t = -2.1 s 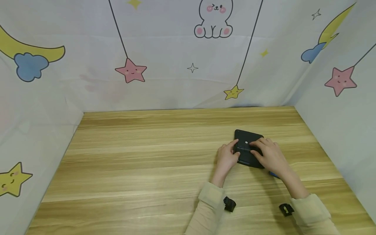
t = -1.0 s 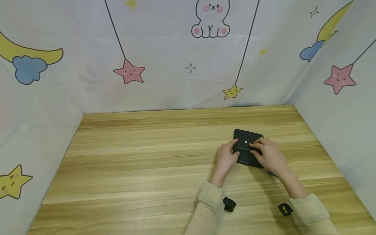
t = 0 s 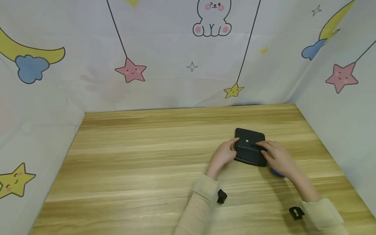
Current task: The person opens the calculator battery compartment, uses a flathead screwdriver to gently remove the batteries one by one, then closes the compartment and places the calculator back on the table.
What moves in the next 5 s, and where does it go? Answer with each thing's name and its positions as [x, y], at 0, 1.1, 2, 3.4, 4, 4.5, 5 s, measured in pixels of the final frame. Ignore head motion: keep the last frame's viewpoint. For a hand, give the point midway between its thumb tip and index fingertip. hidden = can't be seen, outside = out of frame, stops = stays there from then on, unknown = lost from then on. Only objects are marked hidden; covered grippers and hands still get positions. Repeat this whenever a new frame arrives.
black calculator: [250, 147] [251, 147] [251, 147] [253, 146] [256, 146] [258, 146] [260, 144]
left hand: [232, 144] [235, 142] [236, 139] [236, 139] [237, 137] stops
right hand: [254, 147] [260, 146] [260, 147] [264, 147] [266, 146] [267, 145] [270, 145]

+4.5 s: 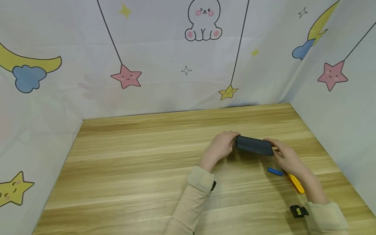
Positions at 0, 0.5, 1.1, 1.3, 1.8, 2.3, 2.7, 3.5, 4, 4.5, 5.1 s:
black calculator: [254, 146] [255, 144] [255, 143] [255, 143] [253, 142] [253, 142] [254, 141] [253, 139] [253, 137] stops
right hand: [263, 144] [265, 144] [265, 142] [266, 142] [265, 140] [265, 139] [267, 139] [264, 138] stops

